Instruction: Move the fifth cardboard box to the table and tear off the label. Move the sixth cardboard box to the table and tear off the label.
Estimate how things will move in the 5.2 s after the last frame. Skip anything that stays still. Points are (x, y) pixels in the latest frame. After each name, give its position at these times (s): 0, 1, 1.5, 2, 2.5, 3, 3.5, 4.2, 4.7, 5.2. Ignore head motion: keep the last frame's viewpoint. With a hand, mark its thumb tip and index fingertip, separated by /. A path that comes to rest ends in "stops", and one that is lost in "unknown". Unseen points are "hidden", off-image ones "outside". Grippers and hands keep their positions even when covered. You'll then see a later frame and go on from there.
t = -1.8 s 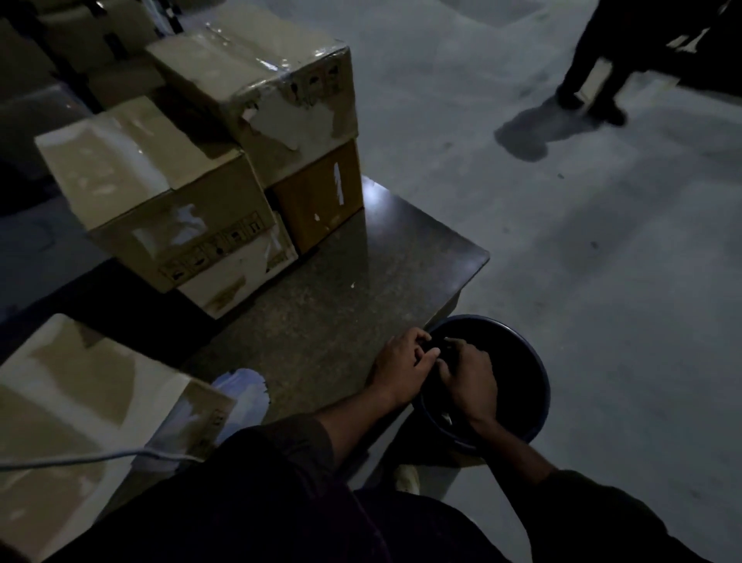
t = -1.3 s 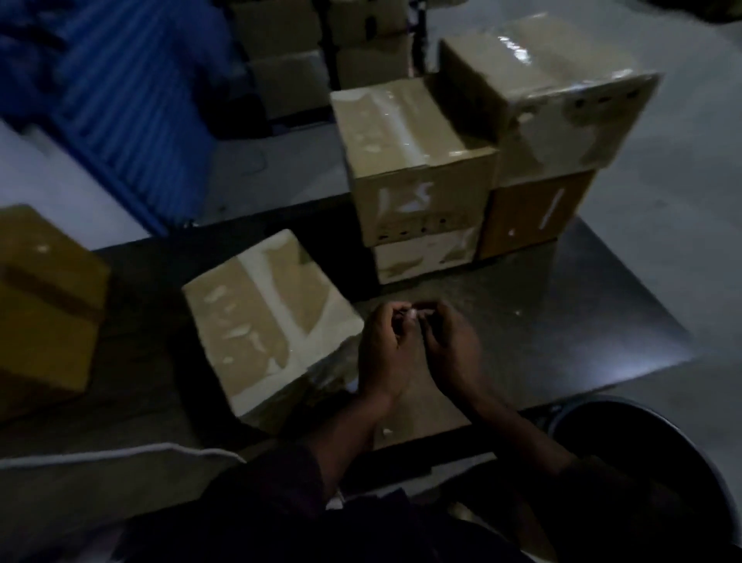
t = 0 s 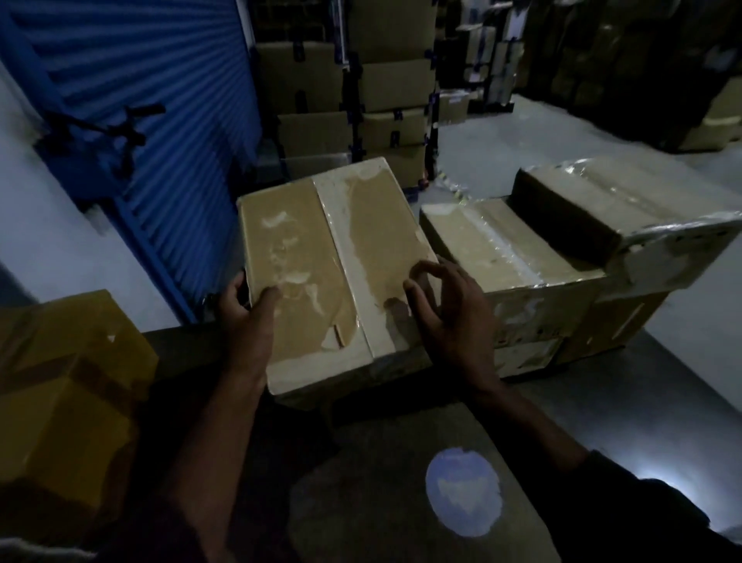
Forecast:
beige cardboard box with pale tape: (339, 279) (494, 216) (522, 202) stops
yellow-brown cardboard box with crossed tape: (64, 406) (64, 406) (64, 406) (64, 406) (46, 415) (84, 411) (225, 397) (347, 397) (363, 407) (367, 404)
left hand: (274, 285)/(253, 270) (469, 171)/(462, 156) (405, 232)/(398, 223) (57, 407)/(65, 400) outside outside (99, 408)/(89, 447) (294, 418)/(264, 444) (280, 407)/(245, 413) (279, 383)/(246, 385)
right hand: (409, 284)/(418, 267) (621, 158)/(606, 169) (465, 242)/(453, 233) (152, 410)/(155, 408) outside (41, 431)/(66, 394) (218, 384)/(240, 373) (399, 393)/(416, 369) (305, 430)/(302, 420) (315, 433)/(318, 426)

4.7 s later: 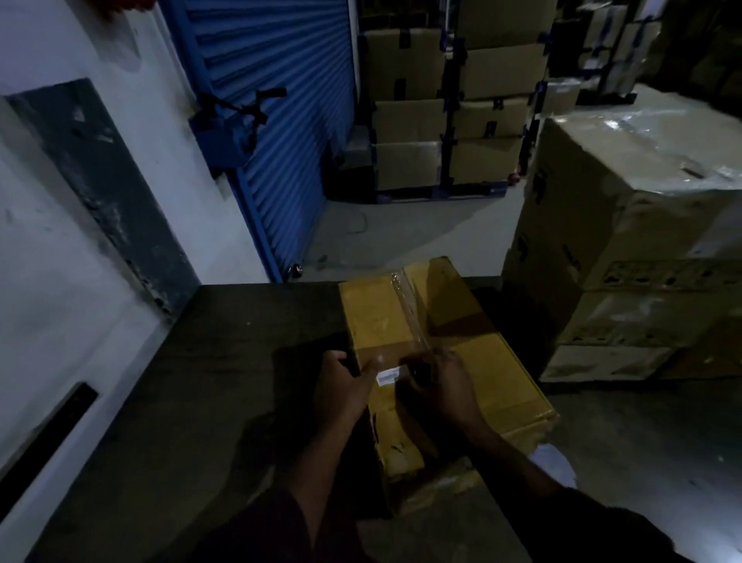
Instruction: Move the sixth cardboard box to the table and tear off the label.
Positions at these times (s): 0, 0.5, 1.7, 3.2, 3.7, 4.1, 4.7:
left hand: (380, 355)/(347, 356) (378, 336)/(348, 334) (376, 336)/(350, 333) stops
right hand: (403, 376)/(401, 368) (410, 382)/(412, 377) (408, 382)/(417, 381) (408, 385)/(407, 368) (398, 382)/(402, 365) (400, 384)/(404, 377) (397, 376)/(407, 374)

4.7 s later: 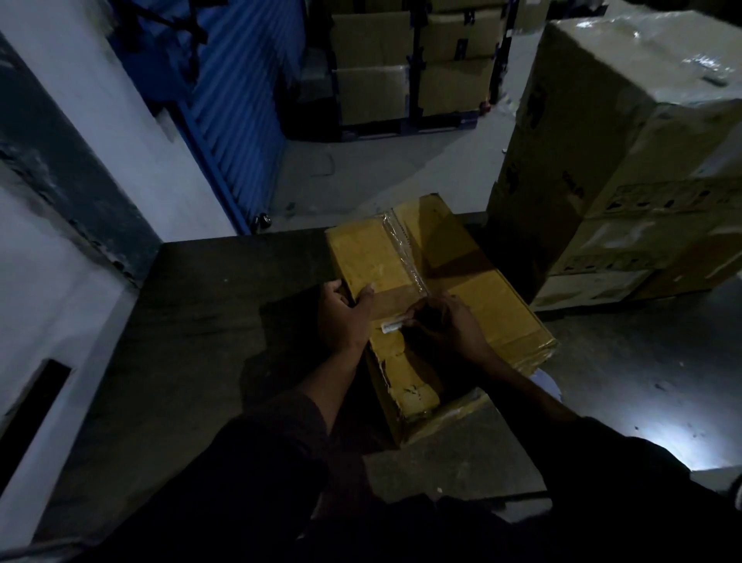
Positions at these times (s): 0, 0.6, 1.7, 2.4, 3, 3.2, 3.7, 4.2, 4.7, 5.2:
yellow-brown cardboard box with crossed tape: (432, 316) (432, 316) (434, 314) (432, 315) (423, 315) (416, 314) (404, 320) stops
small white label: (394, 325) (394, 324) (385, 324) (418, 311) (446, 305) (480, 308) (636, 333) outside outside outside
left hand: (369, 283)/(340, 281) (370, 282)/(340, 281) (370, 282)/(340, 281) (370, 282)/(342, 281) (374, 281)/(344, 277) (388, 277)/(364, 264) (590, 309)/(587, 299) outside outside outside
right hand: (401, 320)/(410, 318) (407, 319)/(410, 318) (389, 322)/(393, 321) (415, 303)/(419, 296) (444, 296)/(447, 299) (480, 298)/(475, 304) (629, 328)/(624, 323) outside outside outside

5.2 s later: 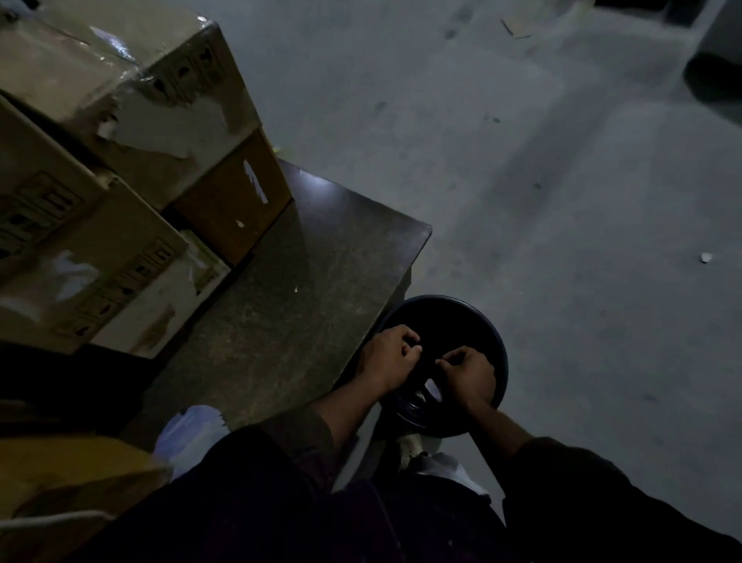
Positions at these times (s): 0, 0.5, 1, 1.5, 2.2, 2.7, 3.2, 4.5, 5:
yellow-brown cardboard box with crossed tape: (70, 488) (70, 488) (70, 488) (28, 473) (68, 440) stops
left hand: (419, 347)/(418, 341) (363, 321)/(362, 324) (66, 412)/(93, 429) outside outside outside outside outside outside
right hand: (437, 361)/(442, 364) (368, 328)/(371, 330) (108, 426)/(114, 431) outside outside outside outside outside outside

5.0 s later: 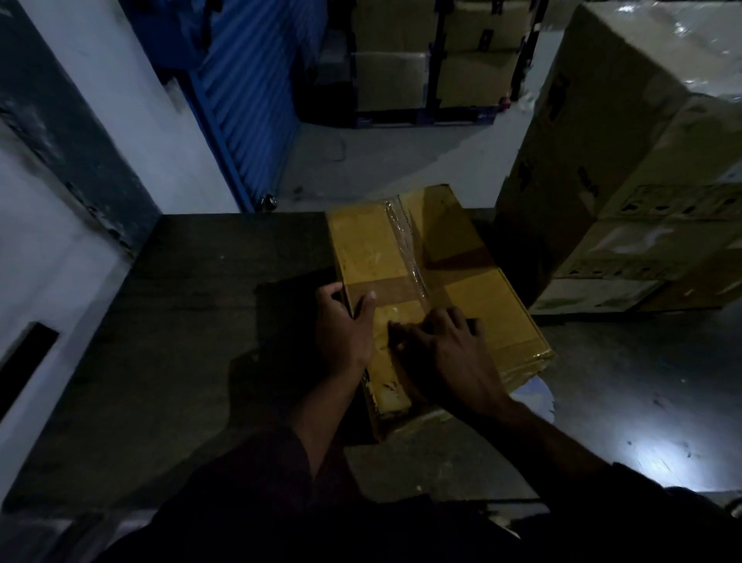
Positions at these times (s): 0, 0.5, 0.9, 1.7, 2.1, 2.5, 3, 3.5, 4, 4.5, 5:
right hand: (400, 350)/(395, 324) (395, 352)/(391, 332) (402, 324)/(406, 328) (418, 315)/(428, 316) (397, 329)/(404, 335) (395, 336)/(397, 312) (395, 342)/(392, 313) (400, 335)/(399, 303) (410, 339)/(408, 326) (389, 324)/(396, 334) (404, 332)/(423, 315)

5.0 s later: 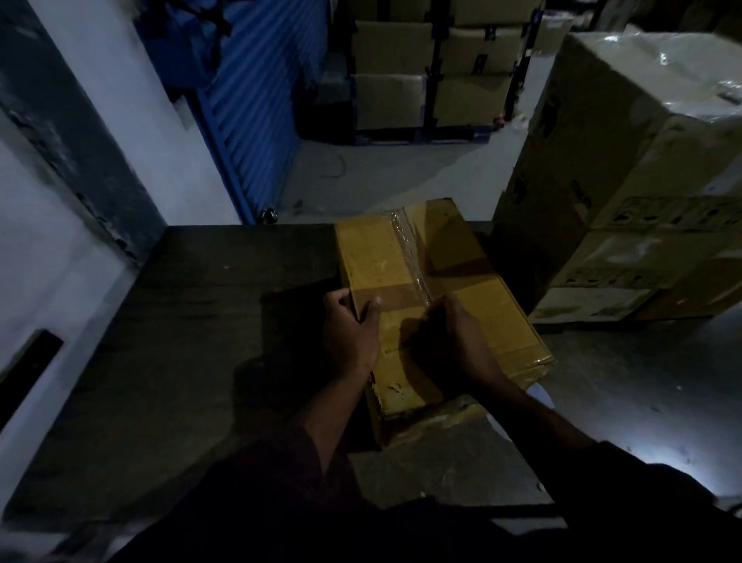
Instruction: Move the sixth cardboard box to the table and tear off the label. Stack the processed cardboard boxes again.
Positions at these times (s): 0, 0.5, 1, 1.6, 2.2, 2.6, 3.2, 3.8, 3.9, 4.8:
yellow-brown cardboard box with crossed tape: (432, 317) (430, 317) (405, 325) (405, 325) (405, 325) (405, 325) (405, 325) (405, 325) (405, 325) (407, 236)
left hand: (375, 295)/(350, 290) (377, 296)/(350, 290) (416, 286)/(392, 265) outside outside outside outside (597, 341)/(569, 331) (509, 328)/(486, 316) (346, 248)/(327, 222)
right hand: (409, 336)/(427, 319) (400, 329)/(408, 337) (484, 337)/(488, 351) outside outside outside outside (608, 367)/(598, 346) (552, 347)/(551, 320) (563, 254)/(608, 205)

